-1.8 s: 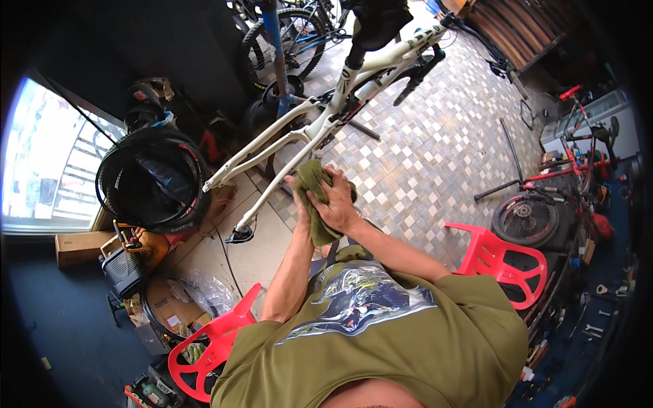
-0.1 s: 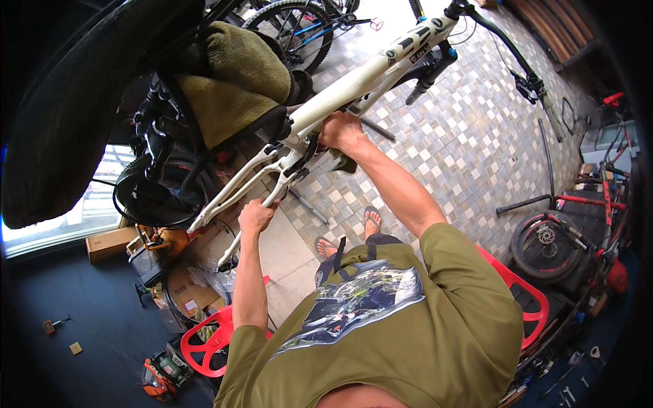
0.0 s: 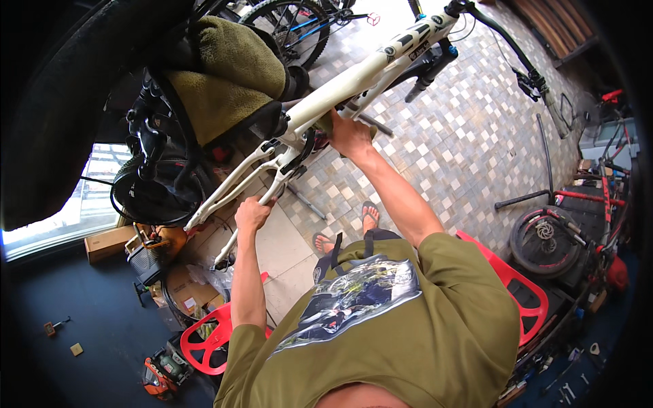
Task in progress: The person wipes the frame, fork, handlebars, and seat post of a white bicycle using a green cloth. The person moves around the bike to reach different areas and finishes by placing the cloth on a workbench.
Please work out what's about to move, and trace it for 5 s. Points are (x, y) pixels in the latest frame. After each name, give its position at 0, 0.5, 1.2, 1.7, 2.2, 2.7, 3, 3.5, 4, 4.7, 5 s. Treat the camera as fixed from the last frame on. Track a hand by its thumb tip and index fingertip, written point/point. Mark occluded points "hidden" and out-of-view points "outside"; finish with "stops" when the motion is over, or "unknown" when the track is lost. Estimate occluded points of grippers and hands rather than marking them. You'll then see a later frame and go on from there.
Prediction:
green cleaning cloth: (329, 124) (333, 166) (326, 137) (315, 166) (304, 187) (310, 170) (323, 172) (342, 174) (362, 104) (364, 104) (410, 66)
left hand: (275, 200)/(265, 205) (268, 198)/(259, 202) (276, 191)/(266, 194) (276, 192)/(268, 195) (270, 195)/(262, 204) (273, 193)/(263, 203) (271, 196)/(262, 208) (272, 190)/(261, 191) (268, 199)/(259, 204) (263, 205)/(254, 214) (266, 204)/(257, 212)
right hand: (336, 134)/(331, 116) (332, 156)/(320, 152) (322, 146)/(320, 123) (331, 179)/(323, 165) (308, 205)/(302, 180) (310, 184)/(306, 159) (321, 185)/(318, 164) (341, 189)/(344, 167) (364, 112)/(361, 106) (381, 110)/(367, 105) (418, 80)/(408, 66)

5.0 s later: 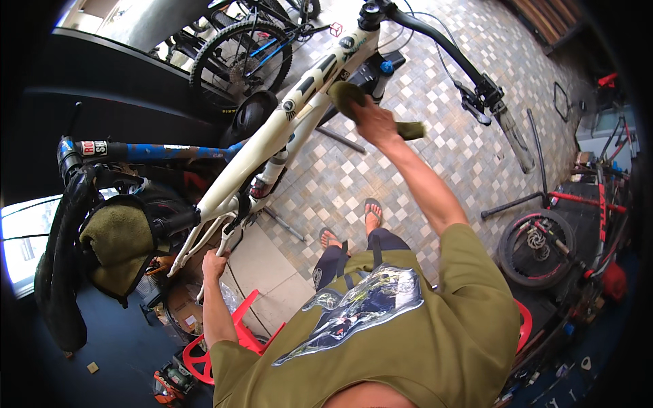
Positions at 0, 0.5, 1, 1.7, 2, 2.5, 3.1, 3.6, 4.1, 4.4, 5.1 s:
green cleaning cloth: (350, 100) (329, 136) (319, 107) (337, 92) (348, 54) (232, 195) (193, 122) (232, 133) (236, 195) (242, 196) (255, 168)
left hand: (229, 250)/(223, 256) (233, 253)/(227, 261) (233, 252)/(227, 258) (233, 253)/(228, 256) (236, 251)/(232, 252) (242, 253)/(237, 256) (229, 245)/(204, 243) (202, 233)/(192, 249) (205, 235)/(199, 239) stops
right hand: (361, 115)/(348, 101) (330, 153)/(328, 136) (331, 122)/(321, 112) (351, 105)/(339, 85) (336, 84)/(351, 54) (259, 208)/(232, 179) (194, 134)/(189, 130) (239, 127)/(226, 131) (235, 198)/(232, 197) (248, 194)/(242, 198) (249, 171)/(241, 190)

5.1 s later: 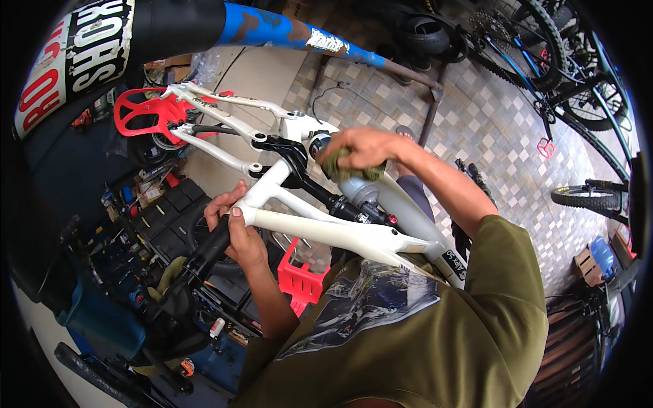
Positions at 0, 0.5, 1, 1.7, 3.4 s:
green cleaning cloth: (345, 165) (301, 137) (276, 169) (259, 205) (216, 236)
left hand: (236, 209)/(224, 195) (235, 206)/(222, 192) (219, 227)/(197, 190) (221, 244)/(189, 197) unknown
right hand: (338, 162)/(313, 151) (309, 139)/(290, 137) (271, 186)/(258, 174) (271, 233)/(257, 223) (224, 256)/(206, 234)

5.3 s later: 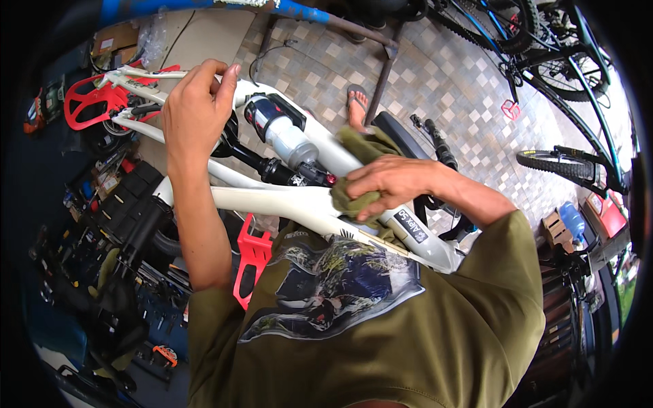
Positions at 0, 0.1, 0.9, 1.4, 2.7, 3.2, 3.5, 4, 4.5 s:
green cleaning cloth: (359, 189) (364, 193) (381, 200) (354, 137) (318, 131) (317, 123) (277, 82) (307, 94) (273, 61)
left hand: (228, 67)/(217, 68) (233, 70)/(221, 74) (222, 67)/(210, 76) (220, 76)/(208, 83) (219, 78)/(212, 84) (229, 79)/(221, 84) (225, 76)/(216, 82) (208, 78)/(206, 84) (204, 76)/(201, 82)
right hand: (347, 220)/(347, 197) (368, 219)/(365, 198) (397, 214)/(383, 204) (357, 152)/(356, 130) (327, 146)/(339, 143) (314, 130)/(326, 127) (266, 85)/(271, 84) (293, 89)/(291, 85) (245, 64)/(241, 61)

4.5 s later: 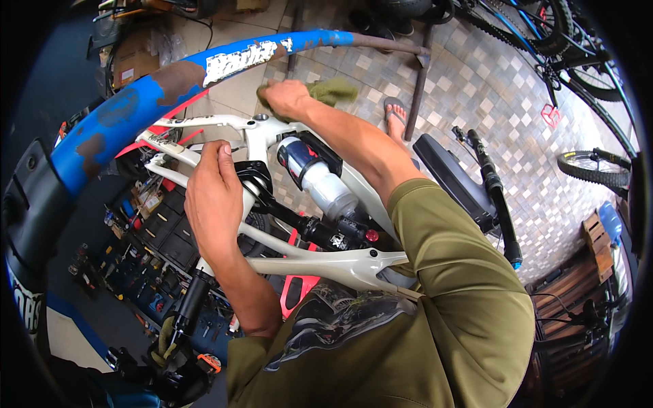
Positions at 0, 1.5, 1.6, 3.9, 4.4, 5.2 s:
green cleaning cloth: (301, 96) (328, 128) (361, 155) outside (446, 316) (482, 264)
left hand: (225, 149)/(224, 150) (172, 153)/(173, 143) (179, 152)/(179, 143) (320, 278)/(320, 243) (399, 288)/(405, 277) (465, 212)/(481, 204)
right hand: (271, 103)/(267, 98) (323, 132)/(324, 128) (359, 156)/(354, 155) outside (452, 317)/(464, 312) (467, 272)/(491, 260)

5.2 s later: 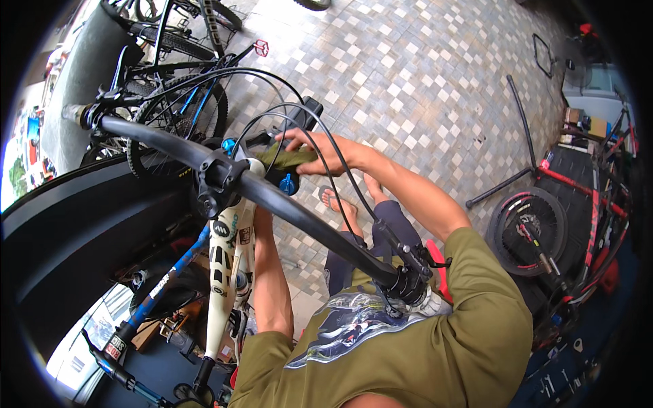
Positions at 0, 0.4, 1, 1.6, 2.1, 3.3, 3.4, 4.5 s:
green cleaning cloth: (284, 157) (303, 204) (323, 180) (299, 192) (290, 212) (311, 179) (314, 178) (263, 158)
left hand: (261, 178)/(252, 164) (288, 211)/(283, 197) (300, 199)/(295, 190) (293, 215)/(294, 212) (282, 217)/(284, 212) (301, 211)/(300, 205) (301, 209)/(300, 203) (162, 180)/(150, 149)
right hand: (304, 172)/(283, 144) (316, 203)/(319, 194) (335, 187)/(337, 183) (301, 208)/(305, 206) (310, 214)/(309, 203) (329, 190)/(329, 184) (331, 188)/(331, 182) (278, 175)/(267, 167)

